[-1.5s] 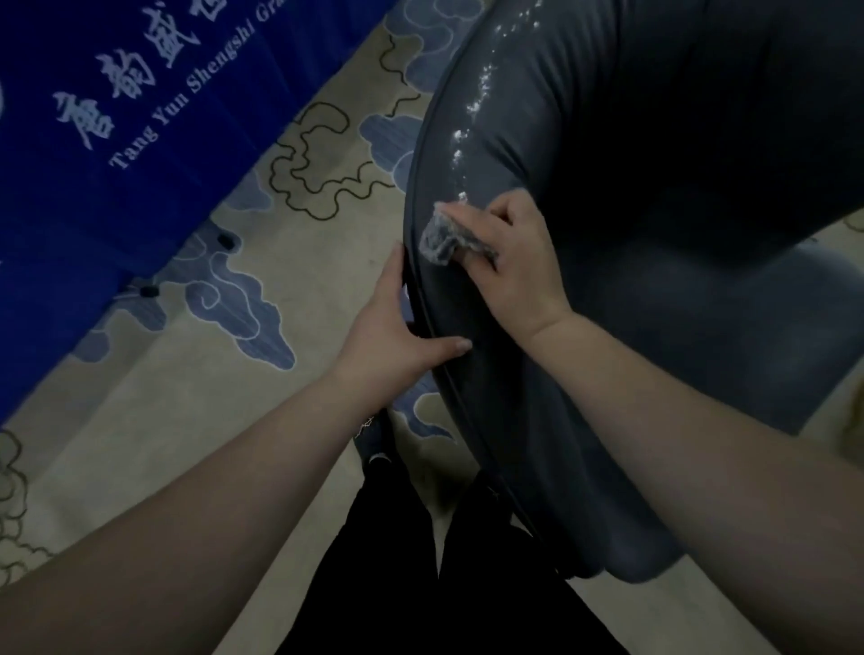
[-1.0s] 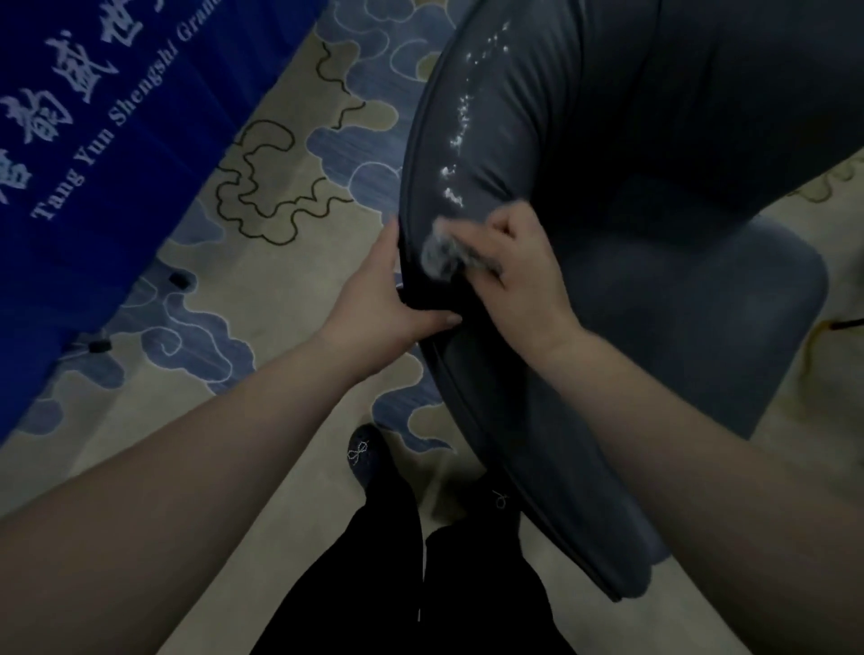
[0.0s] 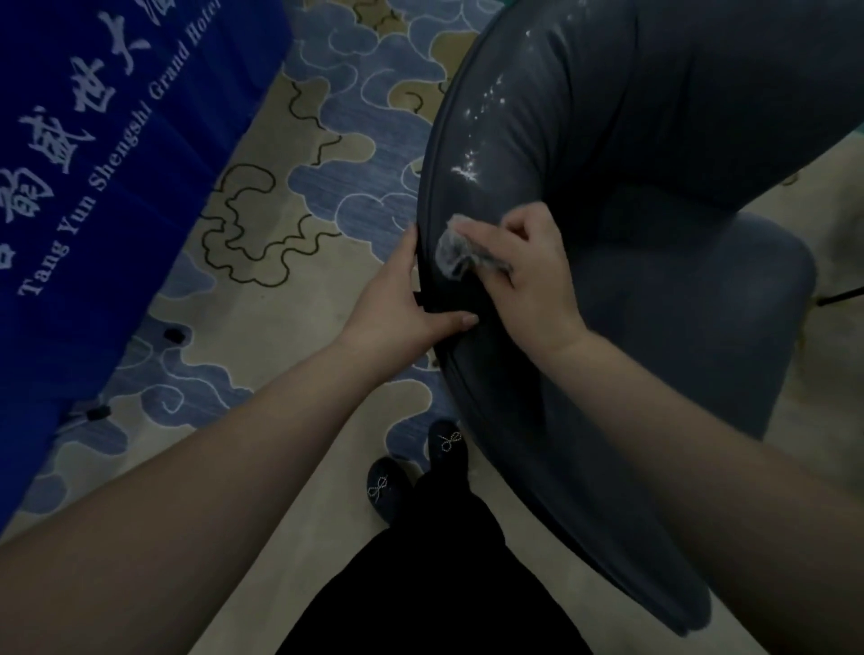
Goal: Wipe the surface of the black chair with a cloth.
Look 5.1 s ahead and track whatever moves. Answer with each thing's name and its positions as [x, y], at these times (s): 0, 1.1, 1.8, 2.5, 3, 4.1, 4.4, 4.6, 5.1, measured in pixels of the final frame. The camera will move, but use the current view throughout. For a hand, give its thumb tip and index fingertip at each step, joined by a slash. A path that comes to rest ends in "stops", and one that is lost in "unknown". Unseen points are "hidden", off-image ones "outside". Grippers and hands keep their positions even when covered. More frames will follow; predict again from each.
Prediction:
small gray cloth: [459, 251] [459, 93] [482, 89] [495, 81] [525, 55] outside outside [631, 5] outside
left hand: [478, 315]/[443, 218] [470, 208]/[436, 130] [469, 148]/[469, 63] [489, 106]/[499, 23] [501, 84]/[523, 4] [557, 5]/outside [573, 5]/outside [575, 14]/outside outside
right hand: [475, 252]/[455, 218] [475, 94]/[463, 70] [501, 89]/[495, 60] [508, 87]/[508, 45] [535, 65]/[539, 28] [610, 8]/outside [635, 7]/outside [626, 26]/outside [645, 1]/outside

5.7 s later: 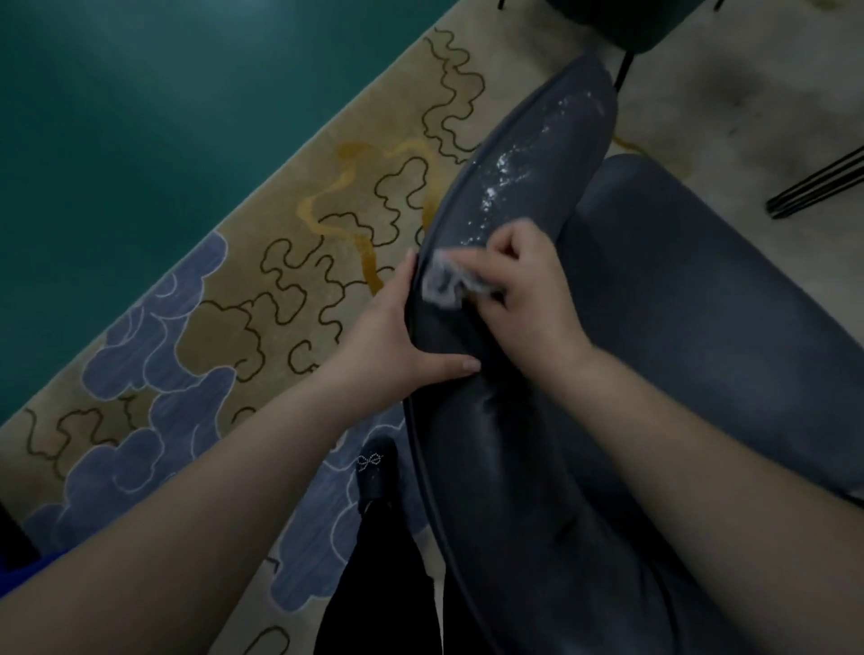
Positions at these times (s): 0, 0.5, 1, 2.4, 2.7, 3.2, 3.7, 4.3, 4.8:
small gray cloth: [447, 281] [485, 196] [491, 170] [501, 153] [567, 78] [571, 84] [533, 110] [559, 136] [566, 139]
left hand: [479, 364]/[414, 243] [466, 328]/[445, 195] [481, 271]/[467, 163] [522, 215]/[505, 137] [522, 184]/[517, 128] [513, 120]/[519, 133] [485, 138]/[511, 129] [533, 100]/[532, 87] [538, 100]/[542, 76]
right hand: [471, 280]/[442, 244] [503, 213]/[490, 166] [505, 183]/[498, 138] [512, 153]/[505, 119] [569, 86]/[576, 51] [566, 92]/[583, 56] [534, 99]/[541, 107] [560, 150]/[582, 102] [561, 155]/[592, 111]

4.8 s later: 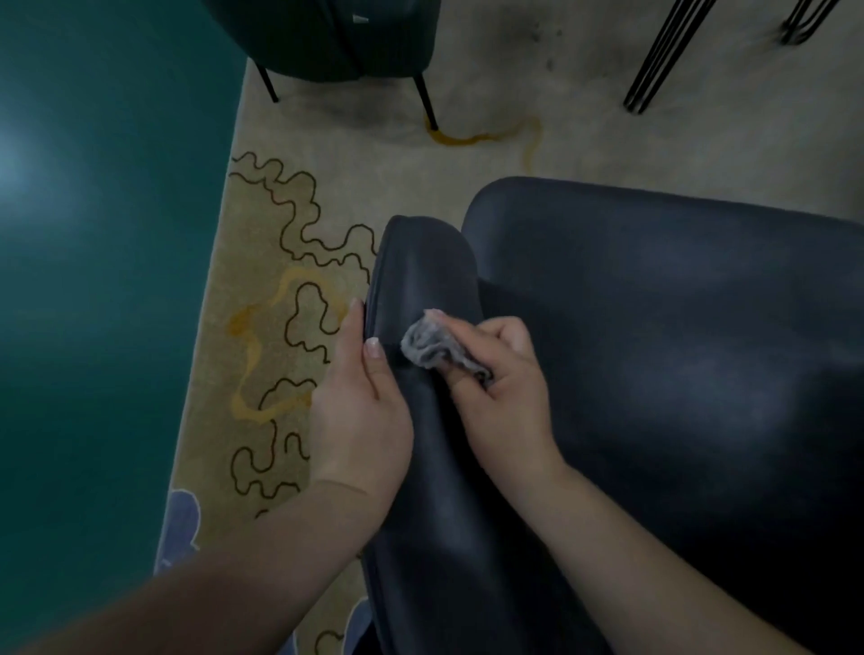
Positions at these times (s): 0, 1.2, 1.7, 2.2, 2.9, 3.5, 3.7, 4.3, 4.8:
small gray cloth: [432, 344] [478, 511] [456, 282] [553, 619] [460, 356] [483, 278] [523, 247] [492, 297] [482, 63]
left hand: [373, 338]/[357, 293] [363, 340]/[354, 298] [383, 341]/[356, 292] [387, 339]/[351, 293] [155, 364]/[184, 291] [225, 228]/[258, 185] [275, 198]/[306, 162] [342, 156]/[365, 135] [300, 49]/[324, 32]
right hand: [438, 356]/[437, 304] [492, 510]/[471, 459] [456, 299]/[463, 257] [557, 628]/[534, 586] [458, 357]/[452, 335] [484, 268]/[496, 259] [525, 237]/[529, 232] [490, 310]/[489, 287] [482, 61]/[484, 64]

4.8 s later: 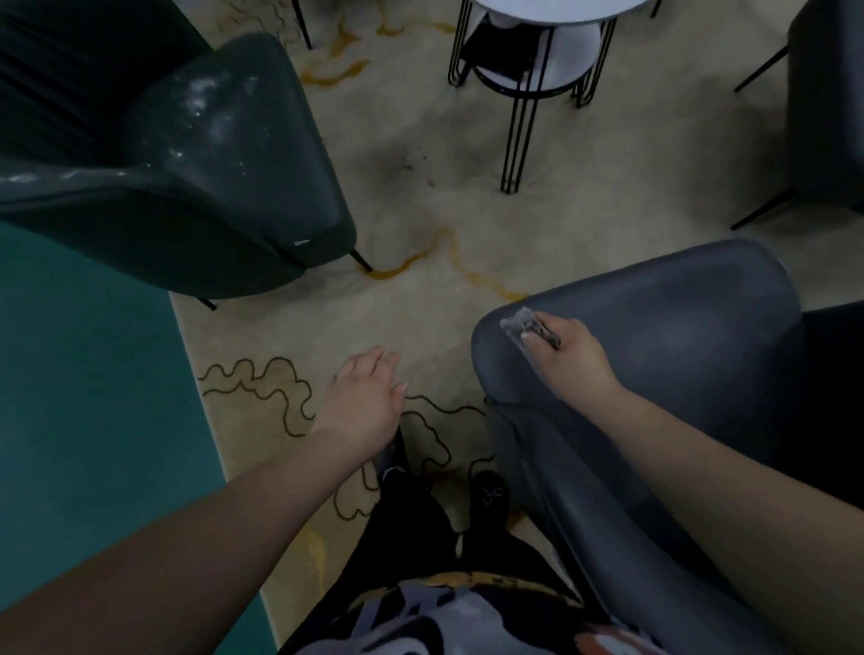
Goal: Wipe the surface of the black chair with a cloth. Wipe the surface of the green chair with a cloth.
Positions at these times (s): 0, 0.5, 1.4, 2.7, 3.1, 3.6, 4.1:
small gray cloth: [524, 328] [408, 209] [386, 24] outside [159, 25] [182, 146] [209, 207]
left hand: [403, 378]/[396, 346] [273, 263]/[269, 232] [267, 91]/[254, 80] [209, 56]/[197, 84] [228, 111]/[217, 140] [261, 184]/[241, 204] [260, 193]/[247, 217]
right hand: [528, 331]/[520, 324] [394, 208]/[406, 194] [384, 19]/[382, 24] outside [158, 18]/[146, 29] [180, 142]/[170, 153] [209, 198]/[195, 209]

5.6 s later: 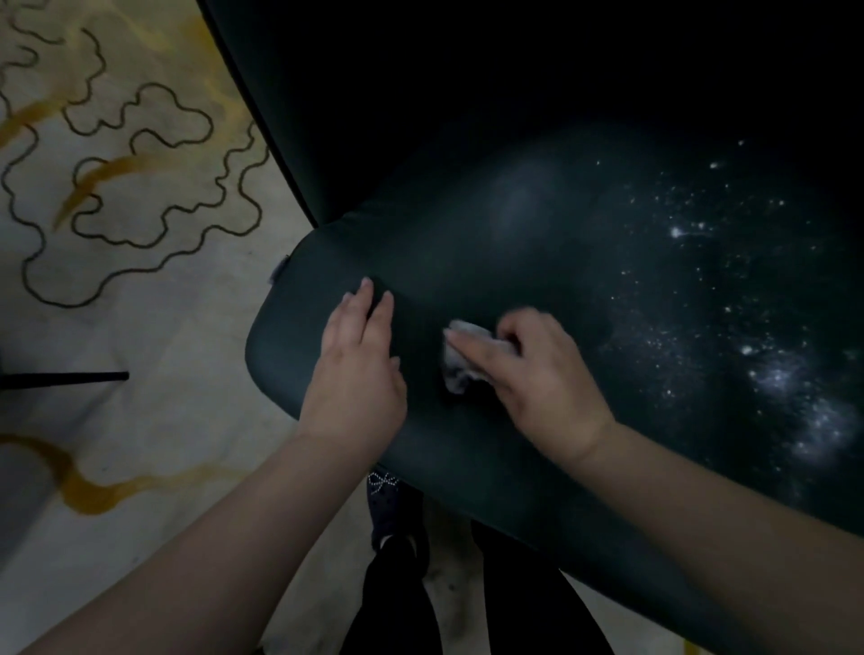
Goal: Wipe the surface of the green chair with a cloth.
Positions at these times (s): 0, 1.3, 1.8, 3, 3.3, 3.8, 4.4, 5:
small gray cloth: [467, 355] [526, 367] [593, 360] [605, 275] [594, 299] [591, 230] [614, 163] [720, 158]
left hand: [391, 350]/[382, 281] [440, 351]/[436, 280] [463, 325]/[464, 259] [506, 287]/[505, 223] [512, 264]/[510, 202] [524, 225]/[519, 165] [539, 215]/[532, 154] [614, 219]/[611, 157]
right hand: [474, 357]/[455, 334] [535, 392]/[533, 332] [596, 359]/[604, 332] [598, 281]/[617, 242] [591, 303]/[598, 268] [590, 233]/[590, 200] [619, 172]/[621, 136] [709, 165]/[722, 131]

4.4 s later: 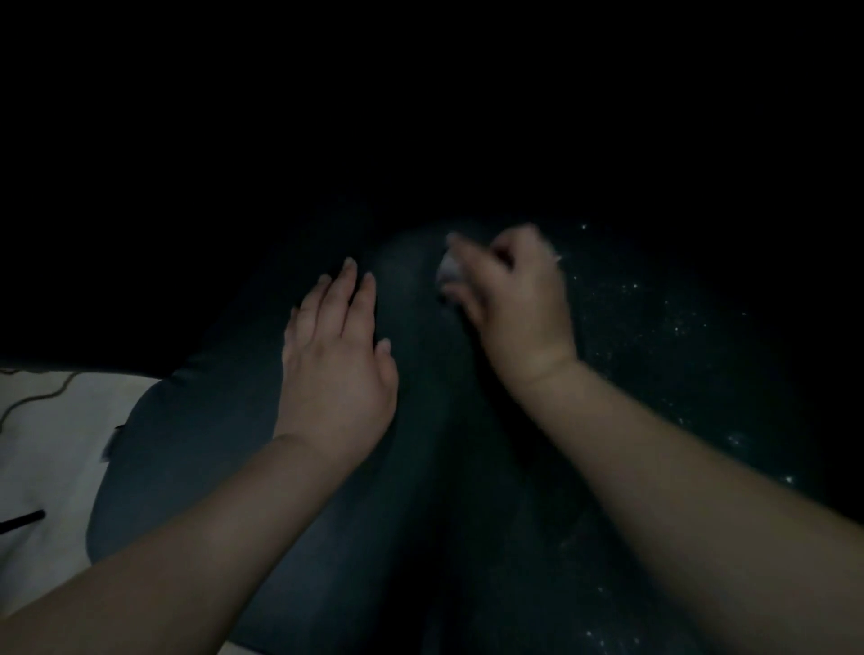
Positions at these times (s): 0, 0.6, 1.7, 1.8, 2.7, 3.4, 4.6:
small gray cloth: [452, 273] [563, 250] [574, 332] [584, 301] [647, 273] [628, 311] [518, 407]
left hand: [380, 343]/[362, 277] [459, 337]/[446, 268] [510, 311]/[500, 246] [509, 314]/[501, 251] [505, 316]/[502, 256] [510, 315]/[499, 257] [447, 408]/[452, 346]
right hand: [458, 282]/[455, 243] [552, 261]/[561, 220] [570, 343]/[571, 326] [586, 306]/[592, 291] [645, 272]/[660, 272] [624, 313]/[630, 309] [521, 408]/[520, 382]

